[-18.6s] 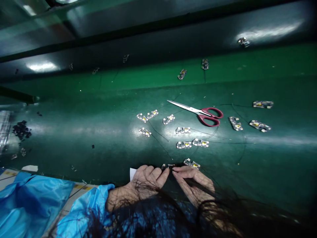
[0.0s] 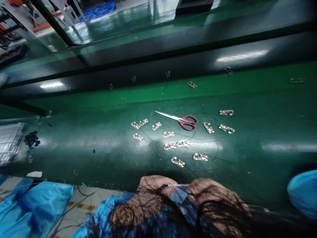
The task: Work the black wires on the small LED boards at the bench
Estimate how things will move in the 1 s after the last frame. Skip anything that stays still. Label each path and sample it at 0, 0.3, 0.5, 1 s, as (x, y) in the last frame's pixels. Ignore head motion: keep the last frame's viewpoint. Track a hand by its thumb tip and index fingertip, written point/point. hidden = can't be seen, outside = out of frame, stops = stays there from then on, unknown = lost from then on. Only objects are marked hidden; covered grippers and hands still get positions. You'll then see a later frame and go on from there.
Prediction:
white sticker sheet: (178, 192) (163, 184) (164, 174) (137, 174)
black tweezers: hidden hidden (214, 177) (202, 178)
left hand: (172, 188)/(179, 188) (161, 170)/(165, 169) (166, 163)/(169, 164) (167, 173)/(166, 168)

